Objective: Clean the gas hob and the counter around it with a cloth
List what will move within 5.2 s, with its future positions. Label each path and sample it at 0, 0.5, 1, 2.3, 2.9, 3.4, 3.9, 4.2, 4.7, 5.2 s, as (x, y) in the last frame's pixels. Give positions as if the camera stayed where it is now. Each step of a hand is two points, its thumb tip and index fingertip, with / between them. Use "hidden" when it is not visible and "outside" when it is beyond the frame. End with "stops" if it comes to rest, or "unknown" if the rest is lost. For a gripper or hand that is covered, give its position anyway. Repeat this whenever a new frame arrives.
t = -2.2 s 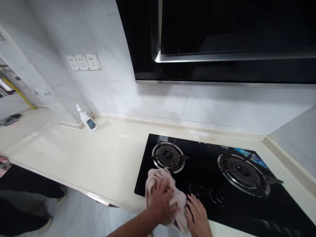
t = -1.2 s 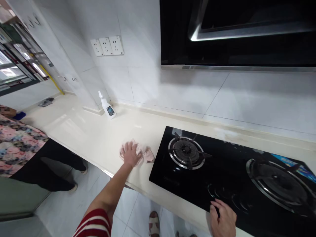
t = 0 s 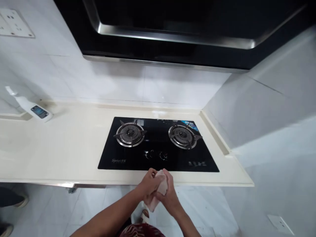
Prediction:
pink cloth: (158, 187) (198, 174) (185, 176) (91, 184) (162, 179) (208, 178) (235, 177) (212, 176) (149, 173) (94, 177)
left hand: (164, 175)/(160, 175) (166, 181)/(163, 179) (112, 196)/(111, 194) (57, 201)/(61, 198) (150, 186)/(155, 177) (164, 180)/(172, 173) (161, 178)/(172, 173) (161, 182)/(170, 173) (146, 186)/(149, 173) (91, 187)/(93, 176)
right hand: (155, 189)/(164, 170) (202, 170)/(208, 168) (181, 183)/(191, 174) (94, 188)/(91, 185) (166, 183)/(164, 179) (217, 185)/(212, 178) (243, 186)/(241, 176) (221, 186)/(216, 175) unknown

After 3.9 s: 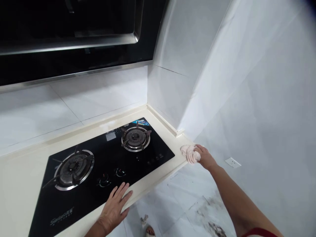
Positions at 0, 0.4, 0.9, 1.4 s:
pink cloth: (191, 154) (174, 166) (112, 207) outside
left hand: (125, 205)/(133, 192) (127, 209)/(132, 193) (114, 225)/(112, 207) outside
right hand: (198, 159)/(193, 151) (182, 172)/(176, 163) unknown

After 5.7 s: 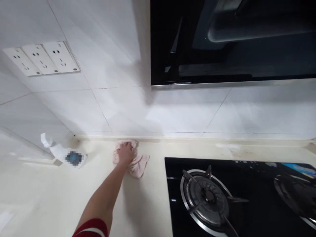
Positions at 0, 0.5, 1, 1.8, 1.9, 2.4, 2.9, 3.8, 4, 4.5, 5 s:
pink cloth: (132, 160) (155, 181) (149, 215) (150, 173) (150, 173) (149, 175) (151, 175) (148, 178) (153, 169) (152, 167) (156, 166)
left hand: (132, 147)/(131, 144) (161, 172)/(161, 167) (116, 199)/(118, 188) (111, 203)/(114, 190) (111, 203)/(114, 190) (111, 204)/(114, 191) (111, 206)/(114, 191) (110, 205)/(113, 192) (113, 203)/(115, 190) (146, 194)/(146, 180) (146, 194)/(144, 181)

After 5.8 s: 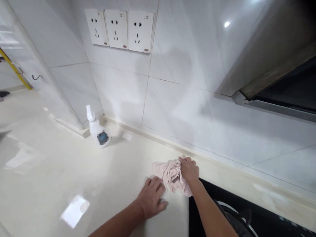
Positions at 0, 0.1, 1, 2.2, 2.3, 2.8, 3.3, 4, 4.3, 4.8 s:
right hand: (184, 164)/(180, 158) (183, 161)/(180, 157) (184, 162)/(181, 158) (183, 162)/(179, 157) (184, 161)/(181, 157) (184, 164)/(180, 159) (185, 160)/(183, 155) (186, 161)/(182, 156) (186, 161)/(182, 156) (173, 168)/(167, 163)

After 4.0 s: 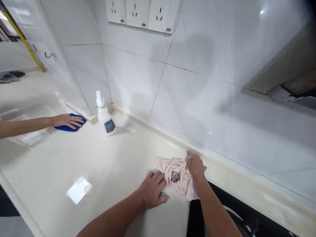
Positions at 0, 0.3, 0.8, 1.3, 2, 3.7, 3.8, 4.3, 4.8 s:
pink cloth: (178, 176) (177, 176) (176, 177) (183, 176) (186, 183) (191, 189) stops
right hand: (192, 160)/(187, 153) (192, 159)/(188, 154) (177, 164)/(172, 159) (180, 156)/(178, 153) (191, 161)/(188, 159) (190, 162)/(187, 157) (190, 164)/(187, 157) (192, 162)/(190, 156) (189, 157)/(187, 156)

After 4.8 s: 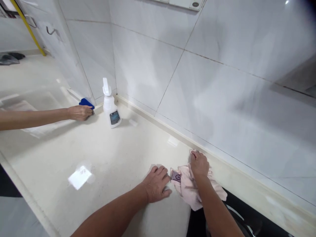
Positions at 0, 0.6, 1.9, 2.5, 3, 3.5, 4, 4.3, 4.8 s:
pink cloth: (193, 185) (192, 185) (187, 185) (186, 186) (189, 180) (200, 185) (179, 182) (175, 191) (170, 202)
left hand: (172, 193)/(169, 180) (172, 193)/(169, 180) (172, 192)/(169, 180) (173, 193)/(169, 181) (170, 189)/(170, 178) (172, 189)/(171, 178) (170, 189)/(173, 170) (170, 195)/(174, 172) (159, 200)/(163, 188)
right hand: (194, 154)/(192, 152) (197, 155)/(196, 152) (183, 150)/(182, 151) (181, 149)/(179, 151) (182, 151)/(179, 145) (215, 173)/(216, 170) (179, 161)/(185, 158) (174, 173)/(179, 167) (167, 209)/(173, 190)

